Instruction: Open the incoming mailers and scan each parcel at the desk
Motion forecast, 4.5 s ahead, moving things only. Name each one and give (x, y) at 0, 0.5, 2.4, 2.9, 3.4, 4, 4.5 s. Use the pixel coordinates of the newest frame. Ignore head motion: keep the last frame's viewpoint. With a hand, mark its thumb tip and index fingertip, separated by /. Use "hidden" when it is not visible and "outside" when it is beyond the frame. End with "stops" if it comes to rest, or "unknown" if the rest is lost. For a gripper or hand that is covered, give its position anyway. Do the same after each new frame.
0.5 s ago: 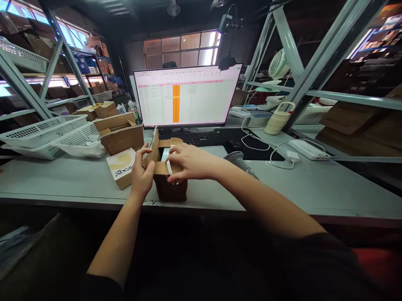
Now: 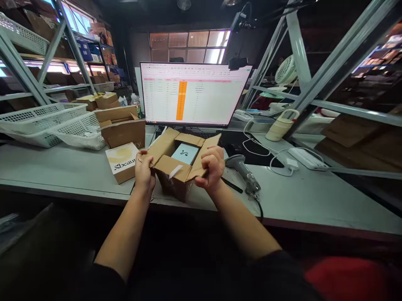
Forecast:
brown cardboard shipping box: (179, 166) (171, 167) (167, 154) (158, 159) (85, 163) (67, 167) (69, 171)
light blue beauty product box: (185, 154) (185, 154) hidden hidden (190, 156) (175, 179) (179, 180)
left hand: (153, 157)/(145, 152) (153, 157)/(162, 150) (146, 176)/(140, 157) (138, 176)/(137, 159) (59, 192)/(77, 175) (64, 195)/(84, 178) (63, 199)/(84, 180)
right hand: (199, 185)/(202, 171) (192, 164)/(189, 166) unknown

